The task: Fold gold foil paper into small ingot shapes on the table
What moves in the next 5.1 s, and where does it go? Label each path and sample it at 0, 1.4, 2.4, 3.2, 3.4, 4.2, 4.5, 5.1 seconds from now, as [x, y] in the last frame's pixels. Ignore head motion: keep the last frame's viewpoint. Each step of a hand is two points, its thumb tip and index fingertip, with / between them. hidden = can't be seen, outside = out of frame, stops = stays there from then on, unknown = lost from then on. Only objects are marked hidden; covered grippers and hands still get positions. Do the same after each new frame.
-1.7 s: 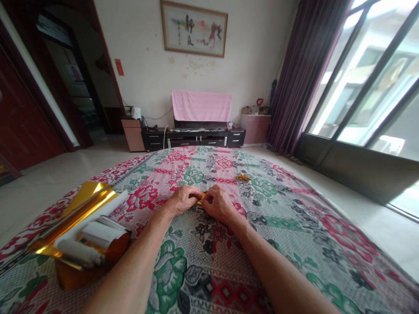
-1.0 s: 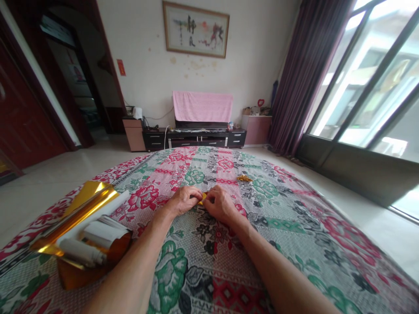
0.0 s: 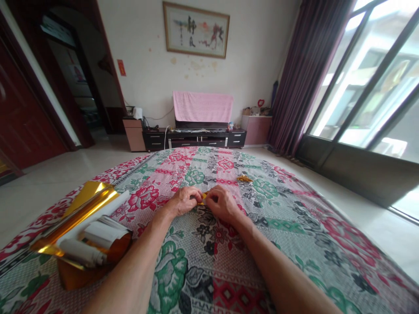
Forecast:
left hand: [195, 201]/[201, 204] [197, 198]/[204, 201] [193, 199]/[204, 200] [196, 199]/[204, 198] [200, 194]/[204, 199] [197, 191]/[205, 193] [198, 203]/[206, 195] [200, 203]/[201, 208]
right hand: [211, 199]/[207, 202] [219, 198]/[213, 193] [214, 198]/[206, 192] [212, 194]/[208, 192] [214, 198]/[208, 194] [214, 201]/[207, 201] [214, 206]/[206, 206] [207, 204]/[203, 206]

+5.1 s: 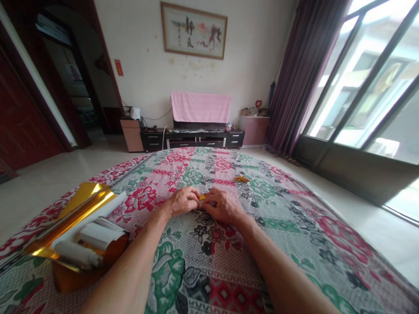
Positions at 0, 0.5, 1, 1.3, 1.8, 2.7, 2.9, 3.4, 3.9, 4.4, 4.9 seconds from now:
left hand: [197, 203]/[198, 208] [197, 203]/[196, 210] [195, 203]/[193, 209] [195, 203]/[193, 208] [194, 204]/[193, 208] [196, 204]/[198, 206] [196, 205]/[197, 206] [196, 205]/[198, 206] [194, 206]/[200, 202] [189, 199]/[194, 201] [192, 202]/[194, 202]
right hand: [205, 204]/[200, 206] [212, 201]/[210, 207] [209, 198]/[213, 203] [210, 199]/[214, 204] [210, 201]/[213, 203] [207, 203]/[207, 203] [214, 200]/[210, 201] [205, 203]/[208, 203] [206, 203]/[208, 202] [206, 203]/[208, 203] [204, 207]/[198, 211]

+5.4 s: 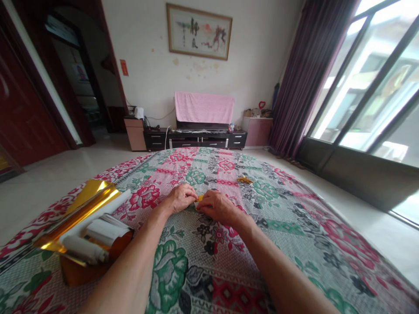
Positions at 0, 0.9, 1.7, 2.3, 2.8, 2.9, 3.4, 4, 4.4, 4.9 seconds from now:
right hand: [202, 208]/[197, 211] [201, 201]/[201, 205] [205, 200]/[203, 202] [206, 201]/[202, 204] [206, 201]/[203, 200] [206, 201]/[202, 200] [206, 201]/[202, 206] [207, 201]/[203, 204] stops

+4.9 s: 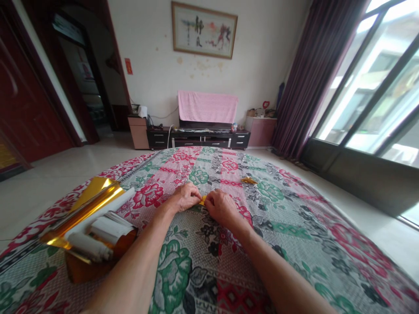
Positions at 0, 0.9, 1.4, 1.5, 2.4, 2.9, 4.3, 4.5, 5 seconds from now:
left hand: [198, 200]/[201, 201] [201, 201]/[200, 202] [201, 201]/[200, 202] [201, 201]/[200, 202] [203, 202]/[200, 202] [201, 198]/[202, 199] [200, 195]/[205, 196] [198, 195]/[203, 196] [203, 210]/[204, 208]
right hand: [208, 199]/[209, 204] [209, 201]/[208, 203] [211, 202]/[211, 205] [213, 202]/[212, 203] [217, 193]/[212, 194] [216, 197]/[211, 197] [212, 201]/[201, 199] [211, 201]/[201, 201] [214, 201]/[203, 203]

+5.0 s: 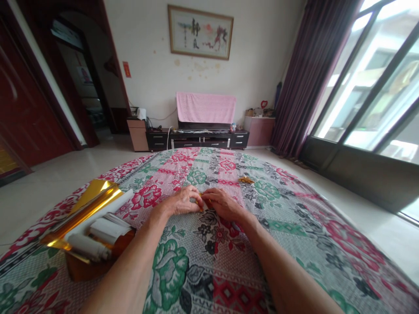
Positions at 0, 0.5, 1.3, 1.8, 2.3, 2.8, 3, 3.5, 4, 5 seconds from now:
left hand: [200, 210]/[202, 207] [200, 205]/[203, 206] [199, 201]/[200, 205] [200, 202]/[200, 205] [200, 202]/[199, 205] [202, 203]/[200, 204] [199, 203]/[200, 202] [201, 203]/[200, 201] [196, 195]/[204, 195] [199, 204]/[203, 205]
right hand: [212, 201]/[201, 203] [213, 202]/[202, 206] [210, 205]/[200, 200] [210, 205]/[200, 200] [208, 203]/[200, 200] [205, 205]/[200, 200] [206, 205]/[200, 200] [205, 205]/[200, 199] [210, 206]/[199, 203] [213, 206]/[210, 209]

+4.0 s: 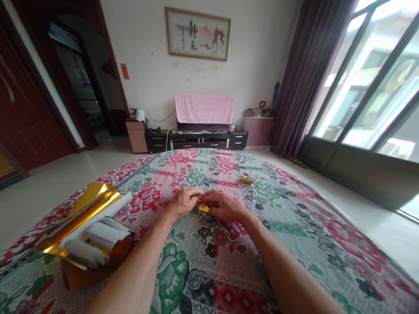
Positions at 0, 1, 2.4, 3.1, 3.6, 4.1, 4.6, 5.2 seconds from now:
small folded gold foil paper: [203, 207] [206, 205] [208, 200] stops
left hand: [196, 197]/[204, 196] [198, 206]/[203, 207] [201, 196]/[201, 200] [202, 196]/[201, 200] [202, 197]/[202, 200] [202, 198]/[204, 200] [200, 197]/[203, 199] [207, 200]/[206, 201]
right hand: [210, 208]/[199, 205] [213, 207]/[210, 211] [213, 196]/[218, 207] [214, 198]/[219, 206] [214, 200]/[218, 207] [214, 202]/[213, 201] [214, 199]/[211, 201] [212, 197]/[210, 196]

